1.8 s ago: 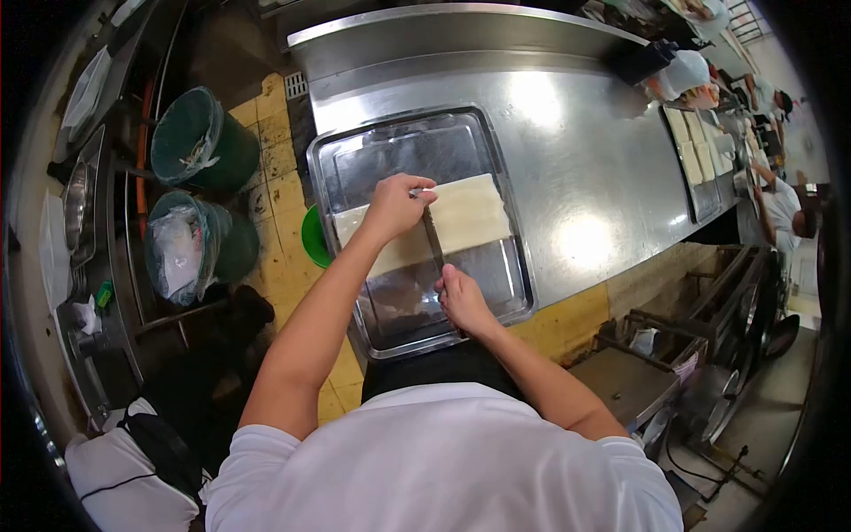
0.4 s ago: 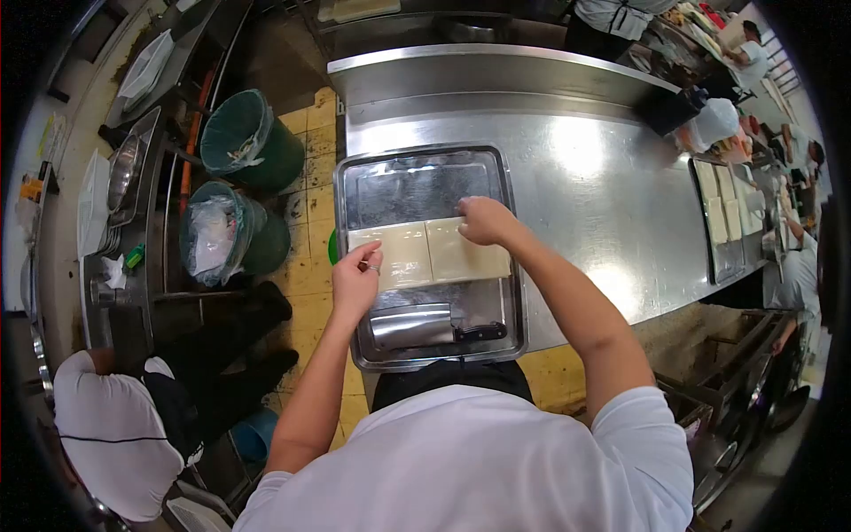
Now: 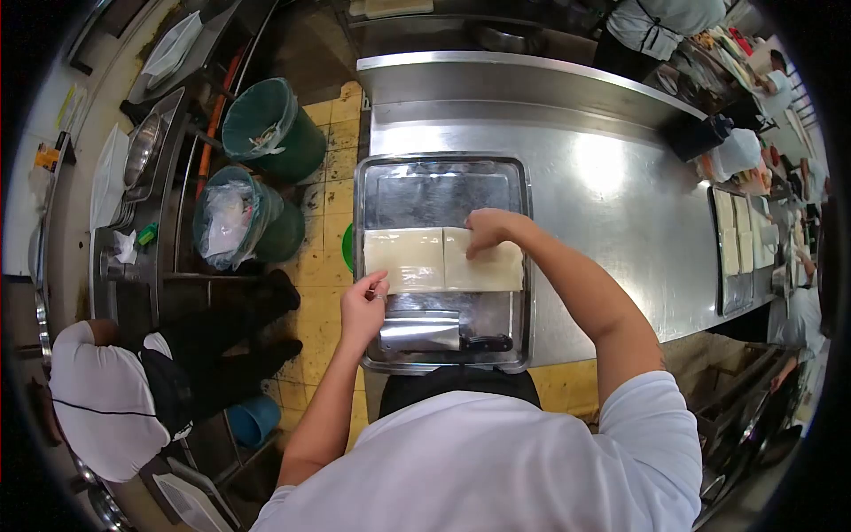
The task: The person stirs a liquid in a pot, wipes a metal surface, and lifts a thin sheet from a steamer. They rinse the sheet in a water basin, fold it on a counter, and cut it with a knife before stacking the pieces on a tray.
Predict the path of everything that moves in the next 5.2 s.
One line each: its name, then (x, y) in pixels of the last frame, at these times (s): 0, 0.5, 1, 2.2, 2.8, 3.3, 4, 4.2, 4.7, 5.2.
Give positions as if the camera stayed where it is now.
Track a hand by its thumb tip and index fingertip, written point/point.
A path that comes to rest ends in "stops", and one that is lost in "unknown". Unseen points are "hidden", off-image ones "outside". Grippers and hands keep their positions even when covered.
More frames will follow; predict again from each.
folded rice sheet piece: (483, 261) (481, 263) (481, 306) (536, 385) (605, 411) (682, 440) (750, 366) (759, 343) (764, 289) (751, 281)
folded rice sheet piece: (404, 259) (404, 259) (406, 262) (410, 274) (538, 335) (675, 389) (740, 330) (745, 318) (753, 299) (753, 296)
left hand: (385, 284)/(384, 274) (381, 263)/(381, 253) (412, 245)/(401, 230) (408, 268)/(410, 264) (537, 328)/(544, 320) (681, 386)/(678, 379) (745, 330)/(740, 325) (750, 318)/(745, 314) (756, 298)/(750, 294) (756, 293)/(750, 291)
right hand: (474, 257)/(477, 243) (488, 264)/(481, 260) (496, 312)/(488, 303) (540, 396)/(539, 375) (608, 424)/(608, 401) (682, 448)/(683, 434) (753, 372)/(750, 363) (763, 348)/(760, 340) (767, 290)/(763, 283) (759, 284)/(758, 279)

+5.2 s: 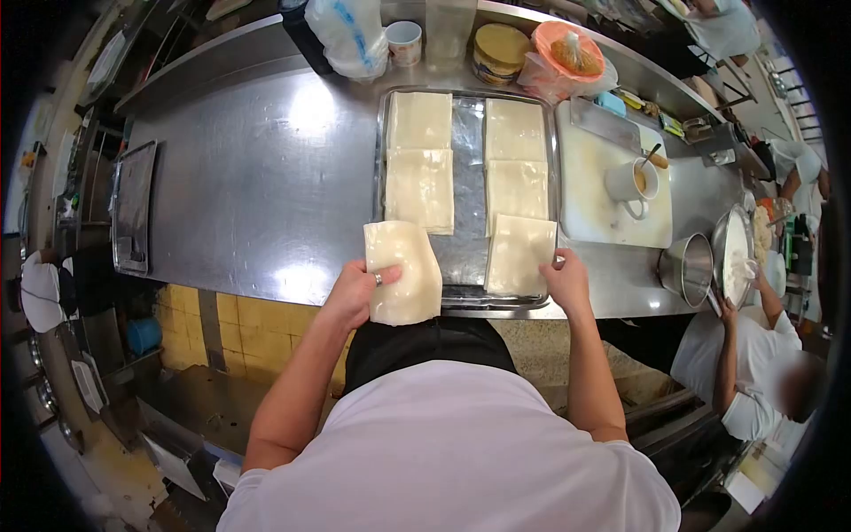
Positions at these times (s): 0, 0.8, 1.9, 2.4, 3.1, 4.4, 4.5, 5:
folded rice sheet piece: (521, 255) (522, 256) (522, 256) (522, 256) (522, 256) (525, 256) (526, 257) (538, 287)
folded rice sheet piece: (403, 273) (421, 257) stops
left hand: (400, 267)/(405, 261) (412, 253)/(413, 247) (397, 273)/(390, 259) (430, 256)/(425, 238) (519, 237)/(500, 220) (520, 255)/(518, 254) (525, 257)/(524, 256) (539, 278)/(541, 275)
right hand: (548, 267)/(554, 257) (438, 259)/(432, 249) (442, 271)/(453, 255) (504, 269)/(521, 251) (562, 273)/(574, 259) (560, 283)/(568, 269) (564, 280)/(572, 266) (570, 267)/(544, 266)

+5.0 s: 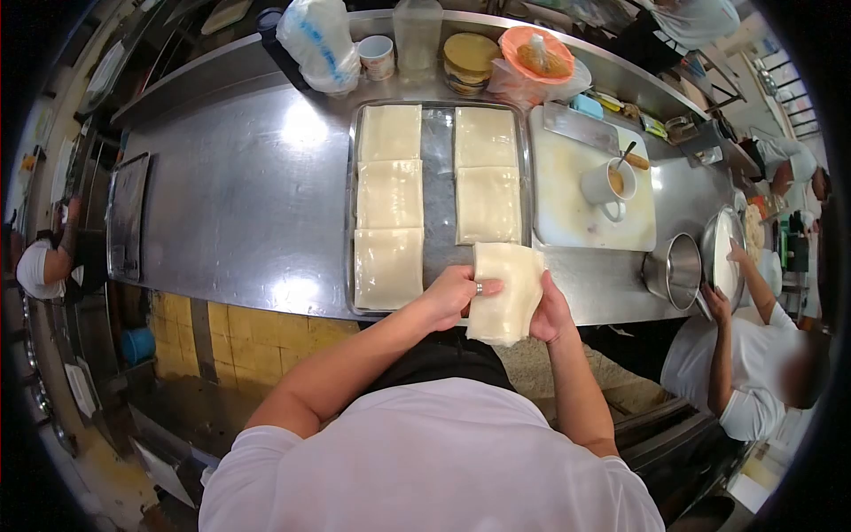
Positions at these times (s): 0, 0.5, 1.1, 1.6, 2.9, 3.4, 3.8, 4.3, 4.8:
folded rice sheet piece: (505, 293) (490, 267) stops
left hand: (502, 283)/(506, 280) (480, 265)/(480, 262) (474, 290)/(453, 260) (463, 291)/(445, 261) (357, 304)/(350, 290) (229, 361)/(224, 352) (189, 413)/(186, 409) (158, 424)/(159, 424) (150, 453)/(155, 451)
right hand: (538, 271)/(511, 271) (507, 267)/(503, 259) (522, 278)/(531, 264) (527, 291)/(537, 283) (420, 278)/(424, 258) (240, 358)/(240, 343) (184, 403)/(183, 393) (143, 400)/(143, 395) (127, 419)/(127, 417)

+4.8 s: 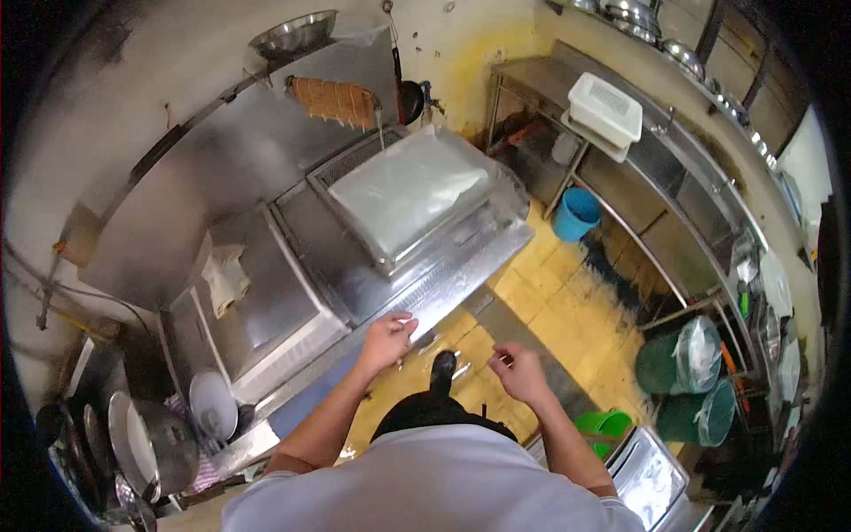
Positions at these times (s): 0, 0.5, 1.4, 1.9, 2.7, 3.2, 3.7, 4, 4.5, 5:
metal ladle: hidden hidden hidden hidden hidden (149, 493) (149, 493) (149, 493) (149, 493) (124, 476)
left hand: (415, 326)/(412, 339) (410, 216)/(389, 198) (372, 132)/(373, 139) (366, 138)/(375, 149) (408, 229)/(388, 224) (373, 330)/(357, 325) (276, 445)/(272, 442) (308, 497)/(298, 502) (233, 522)/(227, 523) (175, 519)/(168, 516)
right hand: (491, 364)/(495, 353) (472, 235)/(473, 226) (383, 156)/(380, 165) (368, 140)/(359, 166) (424, 217)/(426, 217) (398, 225)/(404, 231) (283, 407)/(279, 401) (306, 393)/(301, 378) (160, 488)/(130, 471) (103, 468)/(103, 463)

